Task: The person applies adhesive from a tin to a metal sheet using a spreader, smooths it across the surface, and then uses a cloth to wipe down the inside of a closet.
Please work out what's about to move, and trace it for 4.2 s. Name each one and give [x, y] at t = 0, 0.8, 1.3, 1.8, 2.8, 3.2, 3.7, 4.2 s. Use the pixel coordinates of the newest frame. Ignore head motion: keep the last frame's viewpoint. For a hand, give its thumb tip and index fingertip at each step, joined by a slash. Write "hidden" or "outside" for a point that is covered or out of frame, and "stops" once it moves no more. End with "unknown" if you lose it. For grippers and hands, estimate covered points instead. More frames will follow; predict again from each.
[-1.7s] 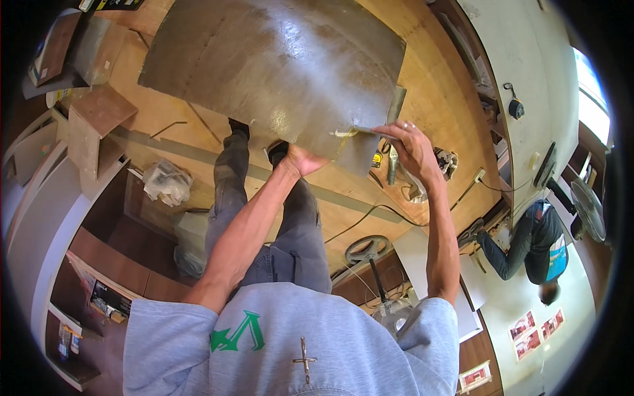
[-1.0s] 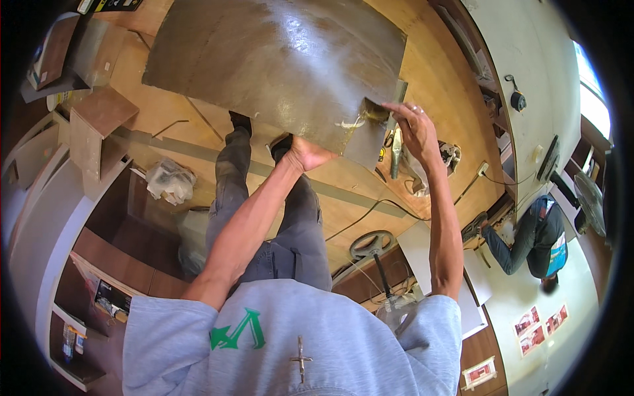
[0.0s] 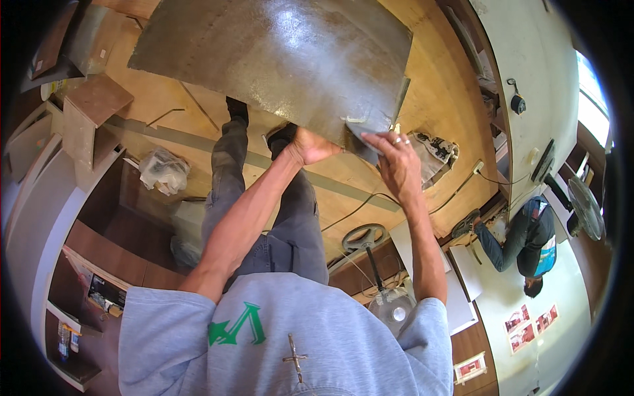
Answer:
dark grey rectangular sheet: [285, 51] [288, 48] [288, 50] [296, 51] [274, 59] [271, 59] [286, 63] [287, 57]
small flat dark spreader: [363, 141] [374, 106] [384, 145] [415, 57] [368, 96] [349, 125] [332, 189] [341, 31]
left hand: [313, 99]/[353, 107] [303, 97]/[352, 106] [306, 100]/[350, 106] [300, 99]/[350, 109] [319, 117]/[345, 121] [323, 118]/[349, 123] [324, 124]/[350, 132] [302, 128]/[324, 131]
right hand: [383, 152]/[369, 137] [395, 118]/[381, 105] [405, 160]/[392, 147] [424, 69]/[419, 52] [385, 107]/[375, 96] [372, 137]/[358, 123] [357, 201]/[340, 186] [360, 44]/[349, 26]

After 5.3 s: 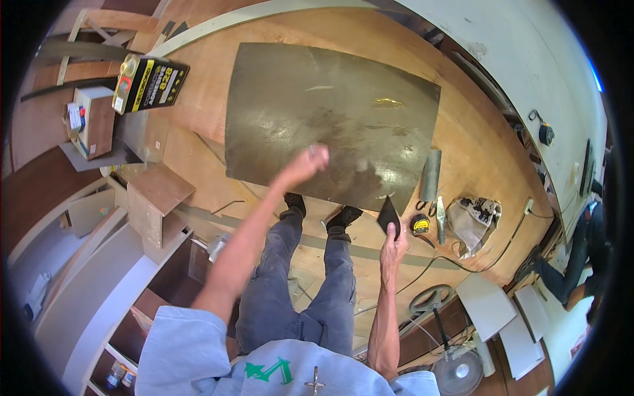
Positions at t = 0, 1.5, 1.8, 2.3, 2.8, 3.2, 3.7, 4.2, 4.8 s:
dark grey rectangular sheet: [329, 121] [308, 137] [286, 133] [282, 142] [300, 133] [269, 145] [257, 139] [237, 137] [224, 133]
small flat dark spreader: [388, 216] [429, 56] [279, 9] [313, 105] [381, 216] [390, 206] [323, 127] [260, 164] [250, 129]
left hand: [327, 156]/[328, 155] [216, 202]/[220, 202] [261, 242]/[268, 240] [355, 256]/[355, 254] [273, 158]/[271, 160] [266, 193]/[262, 195] [253, 177]/[259, 176] [250, 174]/[254, 175] [243, 175]/[252, 176]
right hand: [392, 224]/[394, 214] [440, 48]/[441, 50] outside [314, 99]/[328, 91] [389, 219]/[390, 215] [399, 210]/[398, 205] [326, 135]/[329, 124] [271, 173]/[262, 162] [260, 135]/[252, 126]

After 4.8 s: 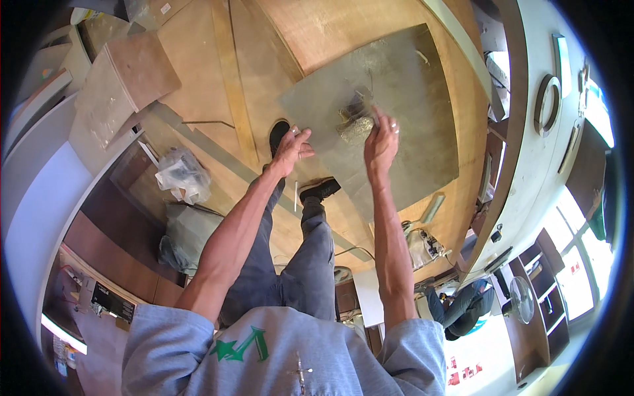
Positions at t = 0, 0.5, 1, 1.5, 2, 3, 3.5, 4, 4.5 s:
dark grey rectangular sheet: [381, 117] [377, 116] [370, 113] [373, 114] [370, 112] [371, 110] [373, 113] [371, 115] [371, 125]
small flat dark spreader: [369, 109] [336, 117] [355, 81] [345, 79] [340, 71] [302, 105] [295, 91] [330, 111] [306, 117]
left hand: [310, 133]/[308, 133] [313, 134]/[313, 129] [312, 132]/[315, 131] [317, 133]/[317, 135] [318, 135]/[318, 130] [321, 133]/[318, 131] [322, 139]/[321, 125] [320, 147]/[323, 130] [296, 130]/[312, 135]
right hand: [375, 124]/[374, 109] [343, 131]/[339, 118] [368, 93]/[363, 76] [359, 88]/[354, 73] [353, 83]/[346, 66] [331, 120]/[317, 95] [308, 106]/[300, 89] [351, 129]/[340, 109] [324, 132]/[314, 113]

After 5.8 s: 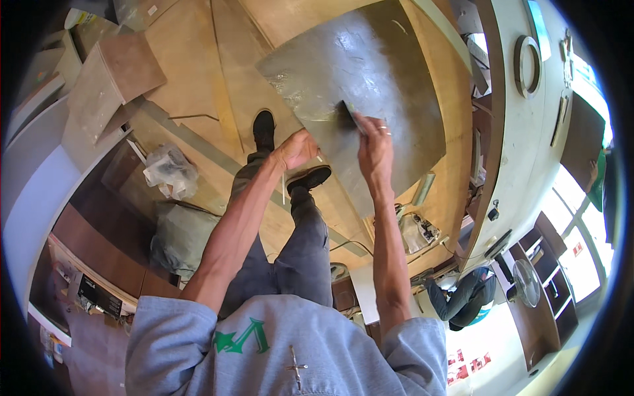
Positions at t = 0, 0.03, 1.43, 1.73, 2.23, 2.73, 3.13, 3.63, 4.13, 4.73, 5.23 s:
dark grey rectangular sheet: [362, 97] [372, 102] [369, 107] [372, 110] [370, 109] [369, 105] [368, 106] [368, 109] [369, 112] stops
small flat dark spreader: [350, 115] [358, 121] [310, 65] [321, 90] [366, 141] [368, 114] [321, 62] [362, 146] [357, 139] [405, 138] [390, 129]
left hand: [322, 128]/[339, 127] [326, 129]/[343, 129] [318, 118]/[347, 126] [318, 113]/[352, 123] [315, 115]/[349, 127] [324, 121]/[353, 129] [327, 123]/[356, 131] [324, 123]/[354, 132] [325, 123]/[354, 132] [329, 125]/[355, 133] [326, 125]/[350, 134]
right hand: [374, 134]/[367, 117] [373, 136]/[366, 120] [335, 72]/[309, 62] [336, 97]/[312, 95] [387, 156]/[367, 144] [386, 128]/[368, 113] [333, 60]/[310, 59] [381, 156]/[364, 145] [368, 158]/[363, 139] [408, 155]/[406, 138] [398, 143]/[395, 129]

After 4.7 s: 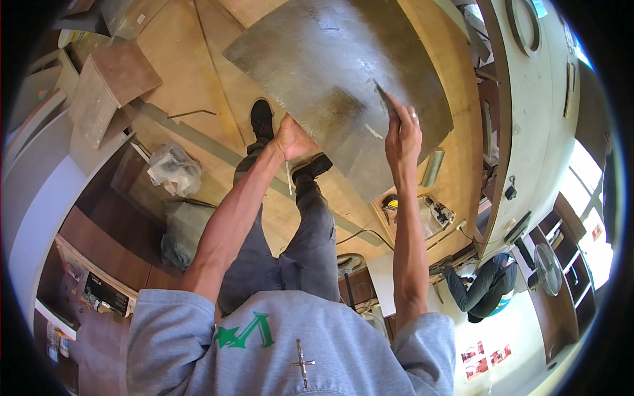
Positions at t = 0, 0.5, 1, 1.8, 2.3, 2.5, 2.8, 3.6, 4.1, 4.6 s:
dark grey rectangular sheet: [347, 81] [344, 85] [342, 86] [343, 82] [342, 83] [343, 83] [347, 90] [351, 68] stops
small flat dark spreader: [384, 98] [369, 93] [322, 144] [378, 72] [305, 132] [307, 163] [363, 136] [364, 167] [334, 191] [329, 181]
left hand: [299, 98]/[333, 104] [296, 99]/[328, 107] [297, 97]/[327, 104] [297, 96]/[330, 105] [292, 100]/[321, 106] [297, 99]/[324, 108] [301, 108]/[332, 113] [243, 112]/[243, 112] outside outside
right hand: [391, 118]/[386, 98] [381, 107]/[375, 92] [331, 166]/[324, 143] [383, 86]/[376, 71] [322, 155]/[310, 134] [321, 179]/[312, 164] [376, 155]/[369, 133] [365, 174]/[365, 162] [338, 196]/[336, 191] [330, 181]/[329, 177]

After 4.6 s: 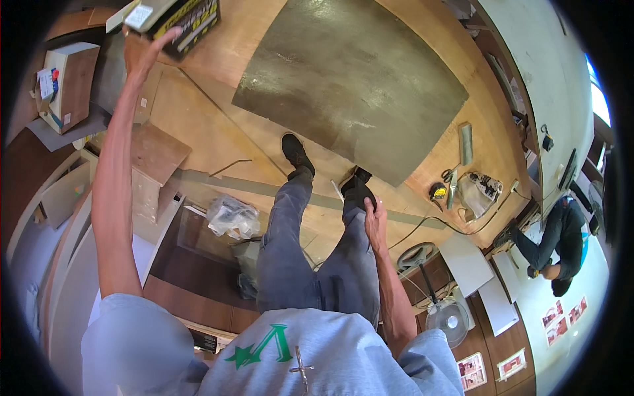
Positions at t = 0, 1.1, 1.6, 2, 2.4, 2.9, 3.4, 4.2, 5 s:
small flat dark spreader: [368, 198] [415, 216] [423, 226] [424, 228] [422, 227] [428, 219] [409, 155] [388, 135] [372, 126]
black and yellow adhesive tin: [178, 20] [302, 186] [302, 174] [304, 170] [310, 170] [309, 165] [323, 169] [247, 117] [175, 33]
left hand: [177, 35]/[157, 22] [311, 213]/[286, 182] [325, 196]/[309, 156] [332, 193]/[317, 154] [344, 191]/[324, 146] [334, 189]/[317, 146] [335, 200]/[318, 155] [247, 153]/[219, 107] [187, 48]/[171, 40]
right hand: [368, 198]/[366, 193] [420, 220]/[416, 212] [428, 230]/[423, 222] [428, 232]/[424, 224] [426, 231]/[422, 224] [431, 223]/[429, 215] [415, 168]/[411, 153] [395, 144]/[390, 131] [378, 140]/[373, 123]

